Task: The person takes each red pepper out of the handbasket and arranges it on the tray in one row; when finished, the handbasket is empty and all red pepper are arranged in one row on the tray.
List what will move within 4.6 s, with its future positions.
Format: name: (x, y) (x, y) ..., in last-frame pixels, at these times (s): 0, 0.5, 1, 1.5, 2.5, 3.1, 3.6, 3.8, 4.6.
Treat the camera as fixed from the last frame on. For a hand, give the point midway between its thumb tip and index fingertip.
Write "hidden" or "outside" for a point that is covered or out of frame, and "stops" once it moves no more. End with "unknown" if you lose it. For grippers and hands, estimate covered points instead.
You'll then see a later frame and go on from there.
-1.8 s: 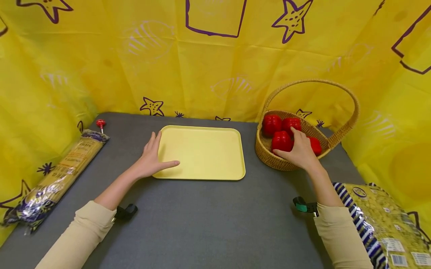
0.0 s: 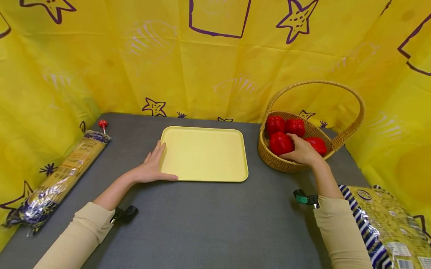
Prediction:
red bell pepper: (281, 144) (277, 144) (276, 144) (278, 143) (269, 128) (236, 131) (214, 135) (204, 138) (181, 142)
right hand: (282, 145) (281, 147) (281, 145) (283, 140) (273, 123) (236, 127) (213, 132) (203, 135) (178, 140)

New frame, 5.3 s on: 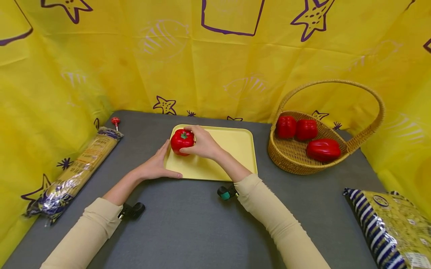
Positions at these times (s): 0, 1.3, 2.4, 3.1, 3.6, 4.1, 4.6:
right hand: (179, 139) (174, 140) (238, 130) (308, 118) (314, 116) (313, 119) (307, 125)

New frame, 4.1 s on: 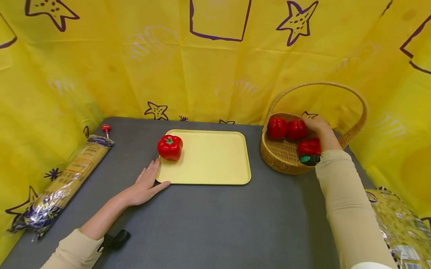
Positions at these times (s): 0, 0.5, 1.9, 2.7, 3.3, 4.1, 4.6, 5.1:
red bell pepper: (296, 130) (296, 132) (295, 136) (295, 132) (292, 125) (274, 126) (247, 133) (230, 141)
right hand: (301, 120) (296, 126) (296, 131) (295, 126) (291, 118) (271, 119) (243, 128) (223, 137)

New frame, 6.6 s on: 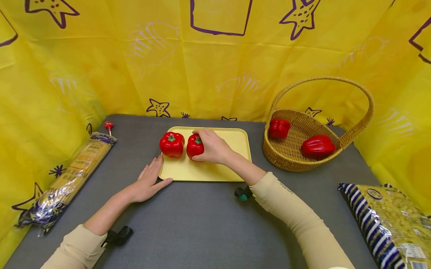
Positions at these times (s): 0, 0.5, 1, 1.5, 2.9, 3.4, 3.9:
right hand: (189, 146) (187, 145) (186, 145) (185, 147) (228, 127) (269, 116) (286, 114)

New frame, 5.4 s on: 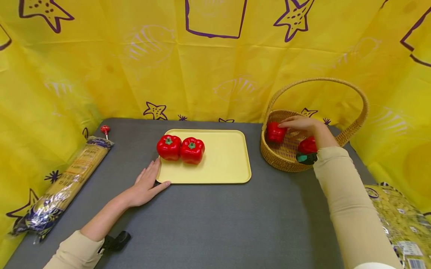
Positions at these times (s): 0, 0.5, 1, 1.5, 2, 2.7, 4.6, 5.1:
red bell pepper: (275, 133) (276, 137) (276, 139) (276, 139) (278, 137) (283, 129) (262, 137) (244, 143)
right hand: (278, 124) (276, 126) (273, 131) (273, 132) (276, 128) (280, 120) (259, 132) (240, 139)

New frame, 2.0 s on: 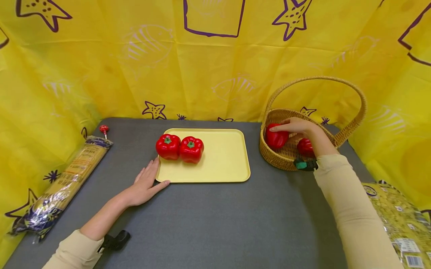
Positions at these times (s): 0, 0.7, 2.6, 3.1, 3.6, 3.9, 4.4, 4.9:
red bell pepper: (277, 136) (282, 128) (261, 135) (243, 142) (229, 147) (223, 149) (216, 150) (213, 150)
right hand: (275, 127) (278, 119) (258, 131) (238, 138) (223, 144) (217, 147) (209, 148) (207, 148)

